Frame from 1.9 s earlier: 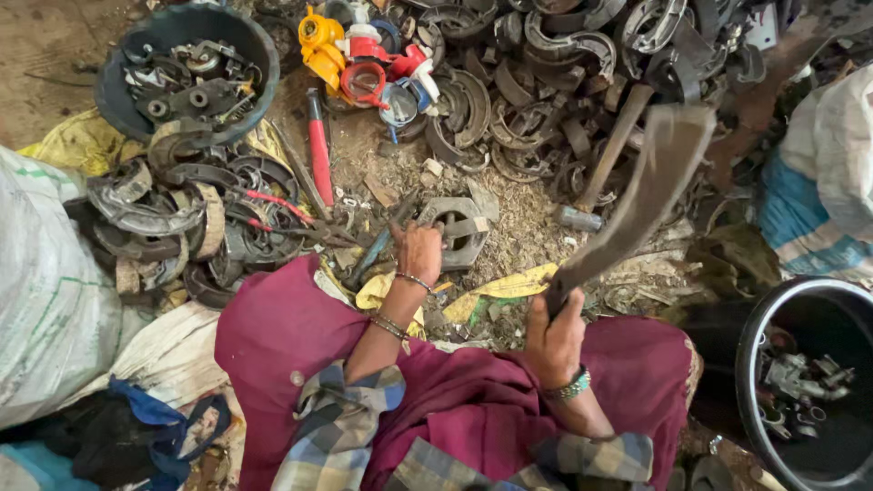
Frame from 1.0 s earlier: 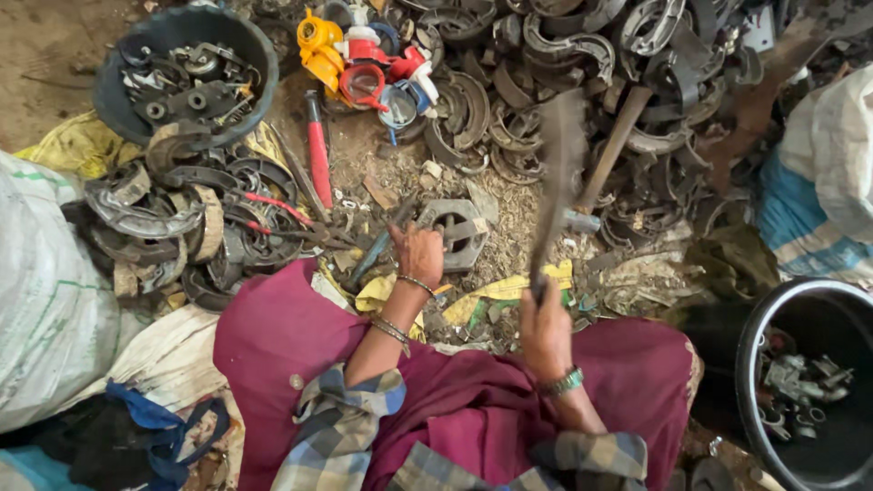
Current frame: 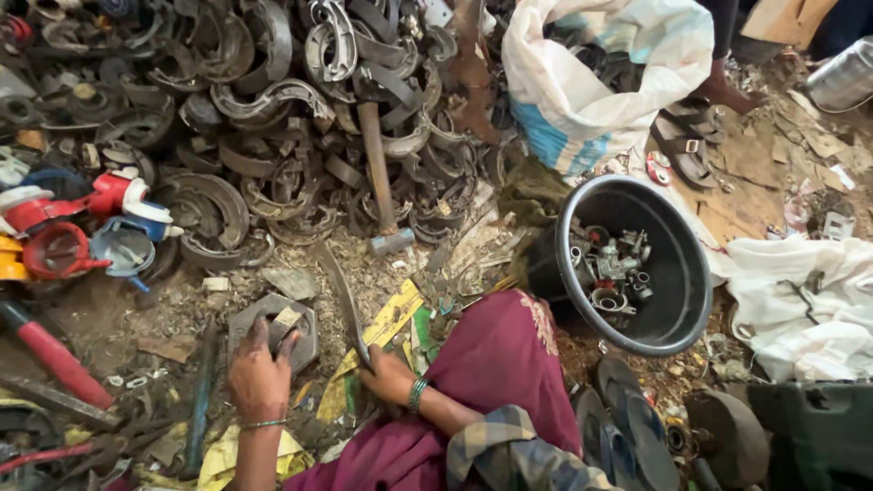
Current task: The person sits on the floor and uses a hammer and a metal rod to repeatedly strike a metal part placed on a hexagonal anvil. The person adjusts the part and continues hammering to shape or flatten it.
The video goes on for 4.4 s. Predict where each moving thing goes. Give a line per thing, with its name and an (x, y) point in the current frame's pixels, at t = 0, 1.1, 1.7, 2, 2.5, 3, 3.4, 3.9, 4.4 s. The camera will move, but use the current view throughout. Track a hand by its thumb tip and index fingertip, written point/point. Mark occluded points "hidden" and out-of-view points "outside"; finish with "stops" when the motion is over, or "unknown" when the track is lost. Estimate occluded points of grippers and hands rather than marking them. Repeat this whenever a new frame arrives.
large curved cleaver: (351, 316) (349, 319) (351, 330) (355, 332) (354, 333) (347, 336) (337, 307) (415, 282) (441, 271)
curved brake shoe with tan lining: (278, 331) (213, 339) (235, 339) (236, 333) (249, 337) (261, 336) (268, 344) stops
left hand: (297, 330)/(261, 314) (204, 334)/(225, 336) (232, 350)/(218, 334) (246, 343)/(190, 334) (246, 334)/(224, 334) (250, 336)/(253, 329) (270, 338)/(266, 339) (274, 336)/(271, 341) (270, 338)/(262, 347)
right hand: (361, 372)/(374, 358) (353, 381)/(368, 357) (366, 389)/(380, 368) (366, 393)/(380, 373) (365, 394)/(381, 375) (365, 397)/(368, 370) (363, 400)/(367, 359) (384, 385)/(394, 355) (384, 381)/(402, 351)

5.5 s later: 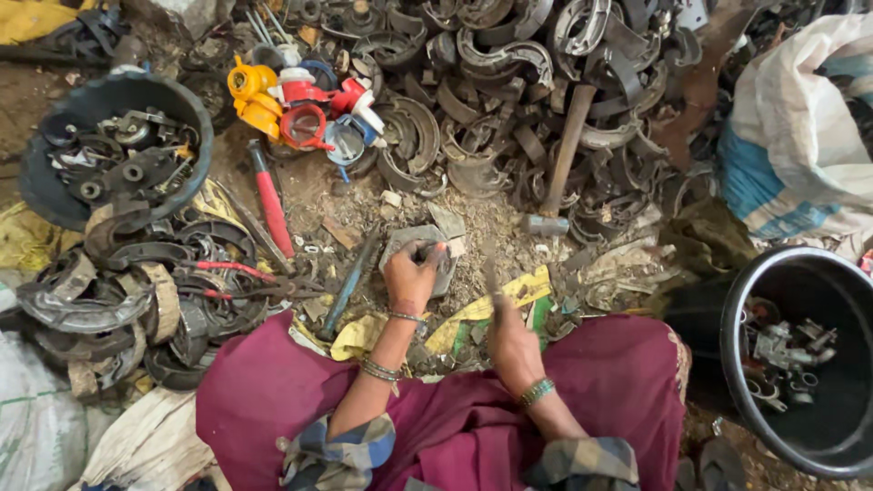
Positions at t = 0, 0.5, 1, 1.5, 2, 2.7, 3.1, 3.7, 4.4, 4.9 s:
large curved cleaver: (488, 252) (521, 233) (568, 248) (657, 293) (721, 348) (473, 257) (587, 270) (474, 258) (522, 231) (484, 239)
right hand: (496, 322)/(508, 300) (497, 308)/(503, 296) (505, 315)/(519, 297) (510, 317)/(526, 300) (535, 315)/(547, 308) (487, 323)/(498, 314) (509, 316)/(519, 309) (490, 322)/(494, 308) (509, 320)/(524, 309) (493, 330)/(506, 309)

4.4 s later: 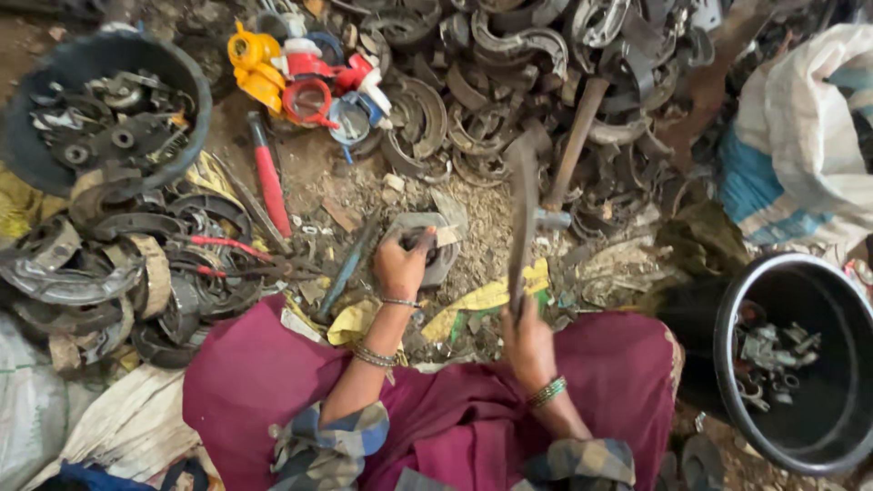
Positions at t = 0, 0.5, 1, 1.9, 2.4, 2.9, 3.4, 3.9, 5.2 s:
large curved cleaver: (522, 225) (485, 231) (493, 230) (471, 248) (517, 234) (690, 305) (724, 325) (712, 289) (463, 252)
left hand: (433, 232)/(418, 237) (440, 236)/(425, 240) (440, 234)/(421, 239) (436, 233)/(422, 240) (439, 239)/(420, 243) (445, 240)/(428, 243) (445, 243)/(429, 244) (447, 246)/(428, 247) (437, 280)/(436, 286)
right hand: (506, 313)/(520, 303) (489, 323)/(503, 302) (493, 319)/(505, 305) (484, 315)/(494, 305) (493, 310)/(507, 295) (544, 303)/(547, 305) (541, 314)/(556, 306) (549, 308)/(565, 300) (474, 313)/(484, 302)

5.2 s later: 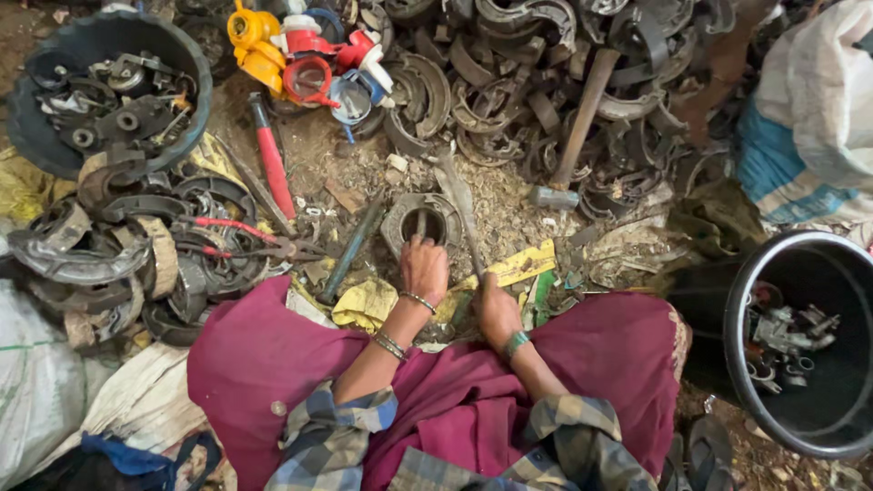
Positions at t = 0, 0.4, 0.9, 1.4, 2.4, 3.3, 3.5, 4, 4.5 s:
large curved cleaver: (467, 229) (463, 224) (489, 215) (492, 213) (482, 217) (463, 222) (519, 226) (491, 214) (462, 224)
left hand: (441, 258)/(439, 263) (439, 252)/(438, 261) (434, 248)/(434, 261) (437, 256)/(435, 262) (440, 255)/(438, 234) (439, 257)/(439, 262) (439, 254)/(438, 256) (426, 246)/(428, 233) (419, 239)/(404, 205)

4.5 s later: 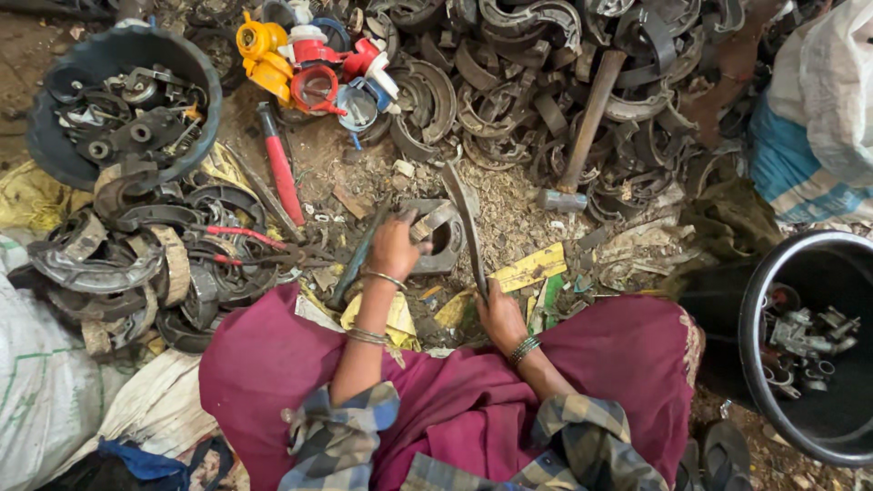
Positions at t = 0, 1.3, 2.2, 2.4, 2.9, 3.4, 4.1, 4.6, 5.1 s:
large curved cleaver: (468, 232) (449, 200) (644, 142) (469, 212) (492, 255) (500, 268) (521, 217) (540, 222) (607, 244)
curved brake shoe with tan lining: (428, 225) (423, 215) (424, 218) (424, 212) (423, 219) (434, 236) (450, 247) stops
left hand: (425, 248)/(411, 214) (406, 223)/(405, 231) (410, 226)/(407, 232) (408, 226)/(406, 231) (421, 234)/(403, 221) (447, 233)/(440, 231) (451, 225)/(435, 229) stops
right hand: (478, 296)/(491, 291) (480, 285)/(489, 273) (526, 252)/(547, 237) (481, 269)/(488, 263) (488, 314)/(496, 302) (489, 311)/(493, 308) (503, 316)/(523, 285) (515, 321)/(532, 294) (523, 315)/(542, 309)

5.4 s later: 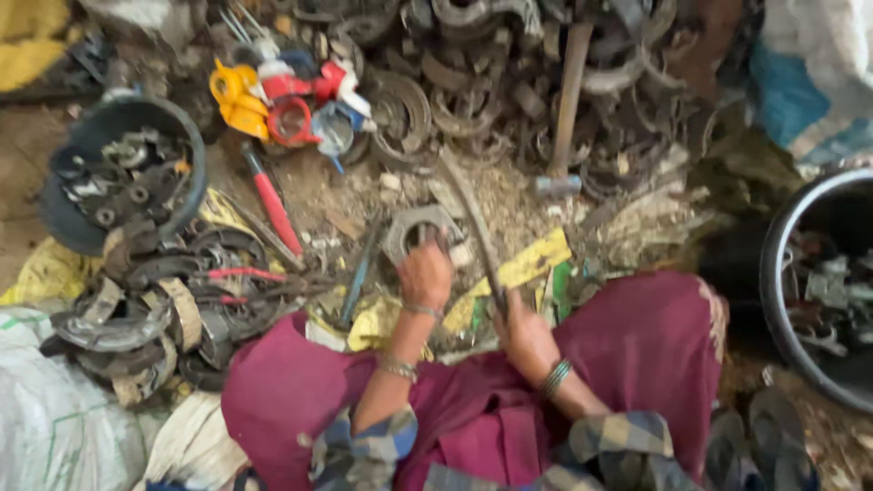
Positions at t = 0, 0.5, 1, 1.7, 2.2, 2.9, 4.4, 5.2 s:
large curved cleaver: (479, 232) (482, 234) (490, 230) (671, 297) (655, 243) (483, 250) (485, 238) (587, 188)
right hand: (495, 313)/(508, 290) (501, 319)/(512, 301) (506, 316)/(522, 307) (529, 309)/(535, 300) (536, 291)/(548, 280) (499, 316)/(506, 294) (495, 298)/(505, 288) (533, 287)/(545, 279)

